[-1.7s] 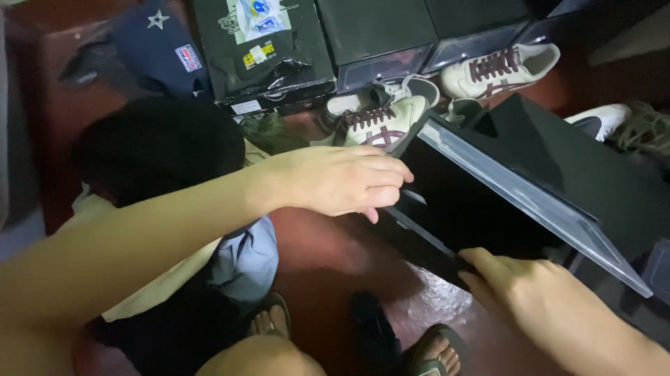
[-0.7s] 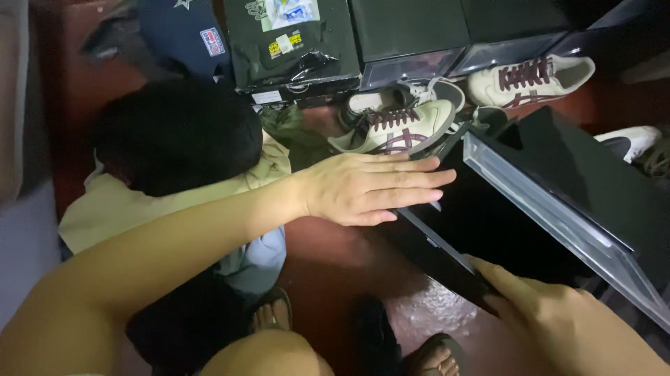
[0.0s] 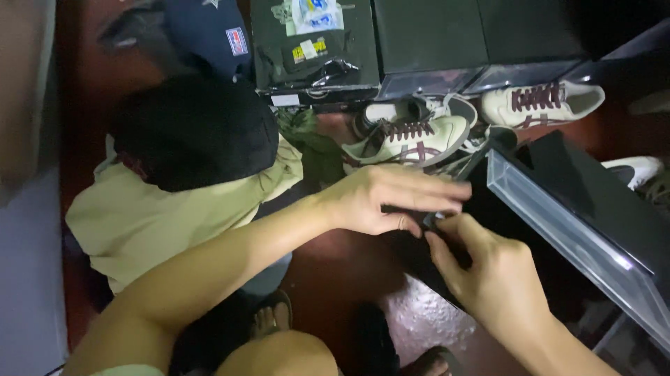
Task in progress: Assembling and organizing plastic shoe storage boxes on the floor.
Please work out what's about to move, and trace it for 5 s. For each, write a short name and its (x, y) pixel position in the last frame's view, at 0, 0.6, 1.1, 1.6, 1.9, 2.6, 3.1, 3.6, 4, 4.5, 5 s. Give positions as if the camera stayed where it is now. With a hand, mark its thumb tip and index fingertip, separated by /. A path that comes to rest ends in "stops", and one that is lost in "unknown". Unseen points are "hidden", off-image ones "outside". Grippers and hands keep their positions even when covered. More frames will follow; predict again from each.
black plastic shoe box with clear door: (539, 256) (524, 268) (533, 273) (538, 277) (533, 274) (525, 272) (523, 260) (536, 258) (544, 252) (538, 254) (507, 254)
left hand: (418, 243)/(455, 209) (435, 228)/(419, 227) (447, 212)/(434, 212) (436, 208)/(417, 218) (425, 215)/(415, 212) (474, 196)/(473, 170) (482, 165)/(485, 150) (486, 149)/(497, 150) (473, 148)/(452, 145) (470, 287)/(498, 269) (433, 278)/(443, 270)
right hand: (432, 242)/(444, 228) (436, 251)/(436, 233) (472, 194)/(442, 204) (446, 200)/(435, 210) (439, 227)/(431, 209) (429, 241)/(433, 215) (486, 186)/(487, 156) (453, 286)/(456, 234) (498, 314)/(510, 275) (486, 302)/(481, 272) (569, 361)/(552, 330)

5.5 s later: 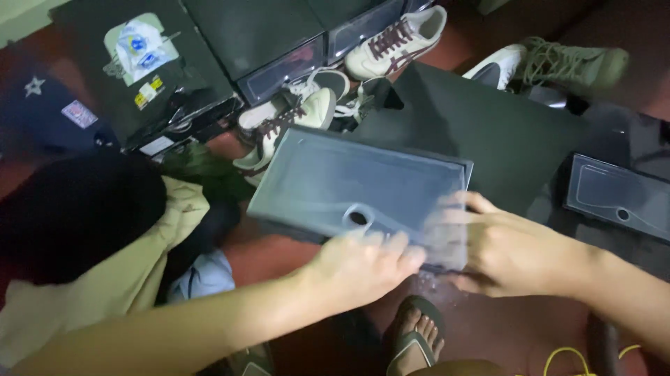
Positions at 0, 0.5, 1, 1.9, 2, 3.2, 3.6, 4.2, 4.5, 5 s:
black plastic shoe box with clear door: (361, 201) (356, 205) (359, 207) (322, 205) (319, 207) (315, 226) (315, 222) (325, 222) (321, 225) (330, 229)
left hand: (399, 263)/(398, 259) (397, 277)/(410, 260) (448, 270)/(424, 248) (403, 290)/(393, 245) (412, 278)/(391, 246) (419, 252)/(408, 241) (387, 269)/(365, 249) (261, 167)/(238, 138) (263, 172)/(252, 146) (222, 177)/(272, 179)
right hand: (459, 283)/(433, 250) (447, 277)/(429, 231) (460, 208)/(457, 191) (427, 206)/(421, 207) (425, 204)/(425, 208) (428, 199)/(416, 198) (420, 197)/(409, 199) (412, 197)/(408, 183) (318, 245)/(312, 178) (300, 302)/(275, 211)

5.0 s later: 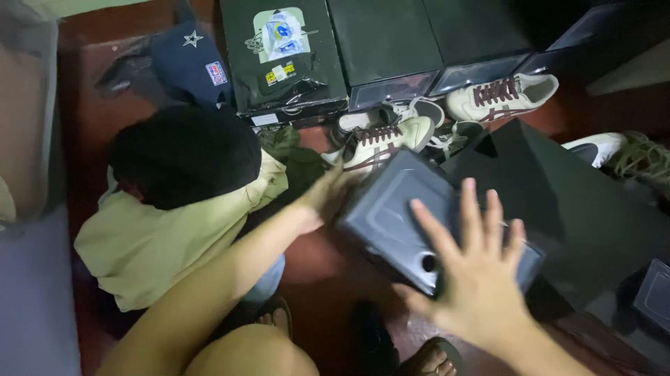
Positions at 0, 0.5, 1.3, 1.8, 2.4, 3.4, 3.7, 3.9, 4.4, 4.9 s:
black plastic shoe box with clear door: (434, 235) (450, 303) (412, 232) (441, 69) outside outside outside outside (495, 11) outside
left hand: (340, 159)/(373, 176) (356, 238)/(382, 247) (268, 199)/(281, 168) (355, 1)/outside (488, 48)/outside (457, 67)/outside (458, 65)/(445, 4) (452, 70)/(445, 25) (455, 109)/(448, 91) (521, 117)/(459, 65)
right hand: (400, 289)/(420, 199) (501, 309)/(553, 258) (567, 304)/(541, 258) (521, 122)/(516, 114) (496, 29)/(534, 28) (539, 52)/(559, 34) (522, 63)/(552, 37) (560, 21)/(526, 60) (526, 42)/(490, 61) (598, 103)/(548, 83)

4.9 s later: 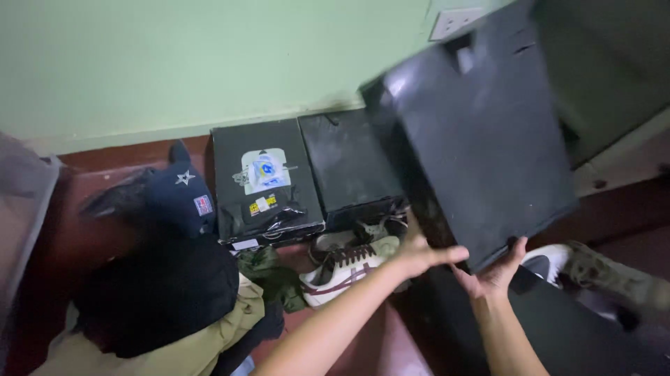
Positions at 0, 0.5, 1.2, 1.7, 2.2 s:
black plastic shoe box with clear door: (471, 141) (493, 200) (483, 157) (443, 132) (427, 116)
left hand: (457, 253)/(403, 200) (322, 175)/(326, 160) (342, 164)/(338, 159) (350, 241)/(345, 211) (351, 240)/(354, 209)
right hand: (518, 239)/(478, 215) (592, 284)/(541, 262) (549, 246)/(496, 213) (458, 163)/(443, 174) (437, 148)/(454, 163)

